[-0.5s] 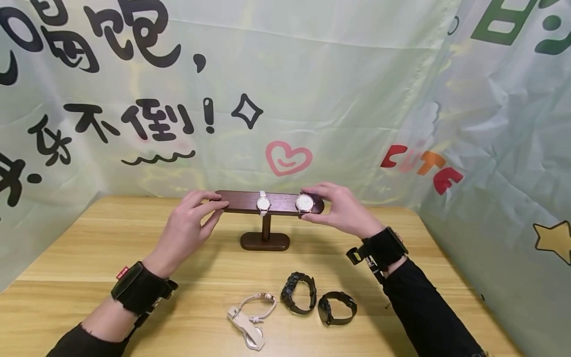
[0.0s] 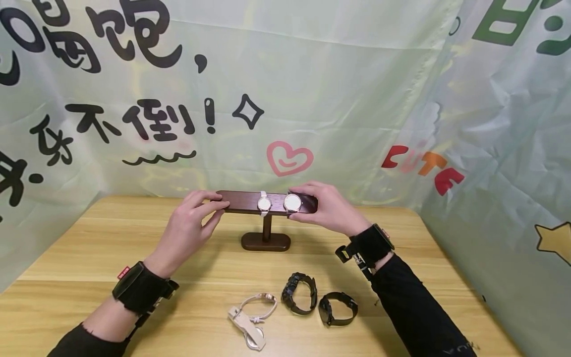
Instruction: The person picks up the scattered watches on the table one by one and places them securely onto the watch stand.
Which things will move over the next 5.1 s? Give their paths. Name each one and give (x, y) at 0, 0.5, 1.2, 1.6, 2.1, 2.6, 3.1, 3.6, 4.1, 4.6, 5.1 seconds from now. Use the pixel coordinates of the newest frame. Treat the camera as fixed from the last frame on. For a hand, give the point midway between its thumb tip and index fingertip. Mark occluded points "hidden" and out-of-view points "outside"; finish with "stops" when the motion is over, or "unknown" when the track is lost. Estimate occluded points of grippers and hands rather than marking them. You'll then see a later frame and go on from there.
white-dial watch with dark strap: (293, 203) (285, 203) stops
left hand: (229, 210) (229, 210) (229, 209) (229, 209) (229, 209) (229, 209) (229, 210) (230, 210) (241, 220) (262, 241) (270, 253)
right hand: (294, 205) (286, 204) (282, 204) (281, 204) (281, 203) (288, 205) (299, 211) (305, 234) (306, 263) (308, 281) (307, 283)

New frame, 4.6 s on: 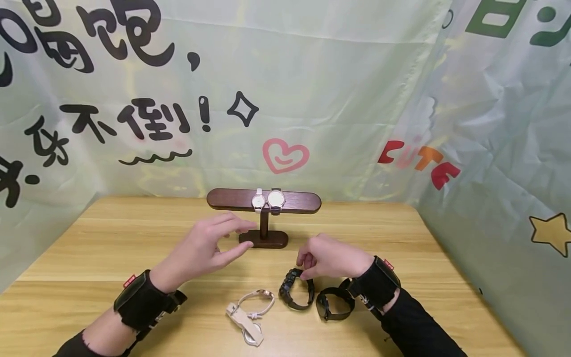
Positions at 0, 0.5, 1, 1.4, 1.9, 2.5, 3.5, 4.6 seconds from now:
chunky black sports watch: (296, 290) (296, 289) (293, 283) (288, 272) (280, 259) (277, 250) (272, 251) (270, 252)
left hand: (257, 238) (265, 249) (267, 253) (268, 256) (269, 255) (271, 251) (275, 253) (274, 254)
right hand: (304, 277) (304, 279) (299, 272) (294, 260) (290, 244) (289, 235) (287, 236) (284, 237)

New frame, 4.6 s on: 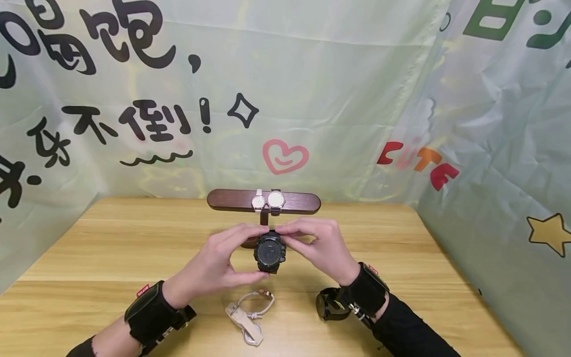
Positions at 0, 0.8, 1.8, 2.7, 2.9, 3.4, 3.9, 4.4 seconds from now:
chunky black sports watch: (269, 252) (256, 237) (220, 224) (196, 211) (196, 207) (203, 201) (210, 202) (217, 202)
left hand: (274, 254) (259, 241) (221, 227) (198, 215) (198, 210) (204, 204) (211, 205) (219, 206)
right hand: (284, 237) (305, 213) (315, 204) stops

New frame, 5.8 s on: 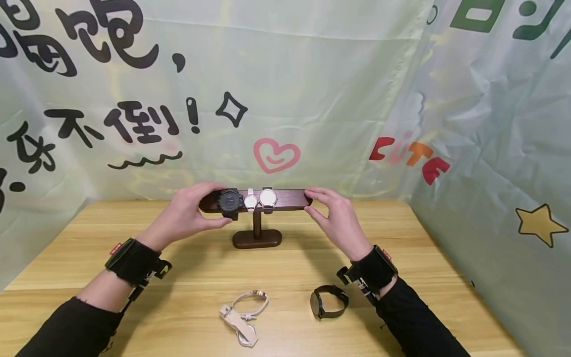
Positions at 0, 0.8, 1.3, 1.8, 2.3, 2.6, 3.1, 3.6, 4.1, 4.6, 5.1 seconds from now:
left hand: (234, 206) (234, 207) (235, 206) (234, 206) (223, 204) (221, 212) (248, 266) (251, 293) stops
right hand: (310, 201) (310, 201) (310, 202) (310, 203) (308, 204) (307, 204) (298, 230) (281, 273) (271, 300) (267, 308) (266, 307)

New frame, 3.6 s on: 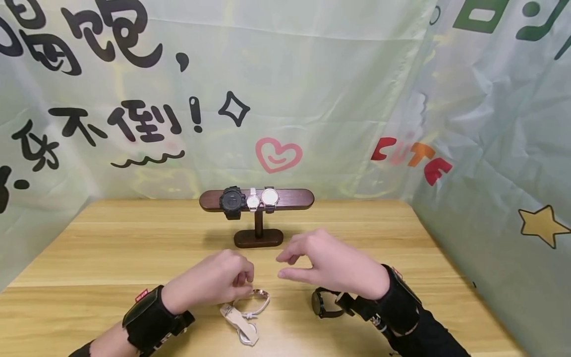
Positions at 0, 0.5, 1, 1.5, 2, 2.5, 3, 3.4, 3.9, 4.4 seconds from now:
rose-gold watch with thin white strap: (252, 303) (252, 303) (253, 302) (253, 299) (250, 293) (251, 278) (251, 268) (254, 263) (257, 259) (258, 258)
left hand: (253, 292) (252, 298) (251, 297) (252, 294) (253, 288) (256, 272) (256, 260) (257, 253) (257, 248) (256, 247)
right hand: (282, 272) (272, 299) (268, 306) (267, 306) (268, 301) (271, 294) (275, 282) (276, 269) (272, 262) (268, 266)

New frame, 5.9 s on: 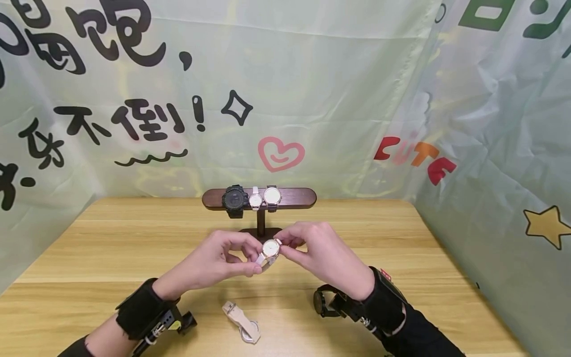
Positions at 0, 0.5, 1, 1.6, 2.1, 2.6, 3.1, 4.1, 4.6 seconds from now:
rose-gold watch with thin white strap: (269, 250) (270, 245) (267, 239) (270, 245) (275, 240) (288, 227) (299, 218) (323, 201) (323, 198)
left hand: (267, 267) (269, 260) (268, 255) (270, 260) (262, 250) (235, 220) (216, 203) stops
right hand: (281, 248) (280, 240) (269, 240) (270, 247) (276, 242) (289, 229) (301, 219) (326, 203) (326, 199)

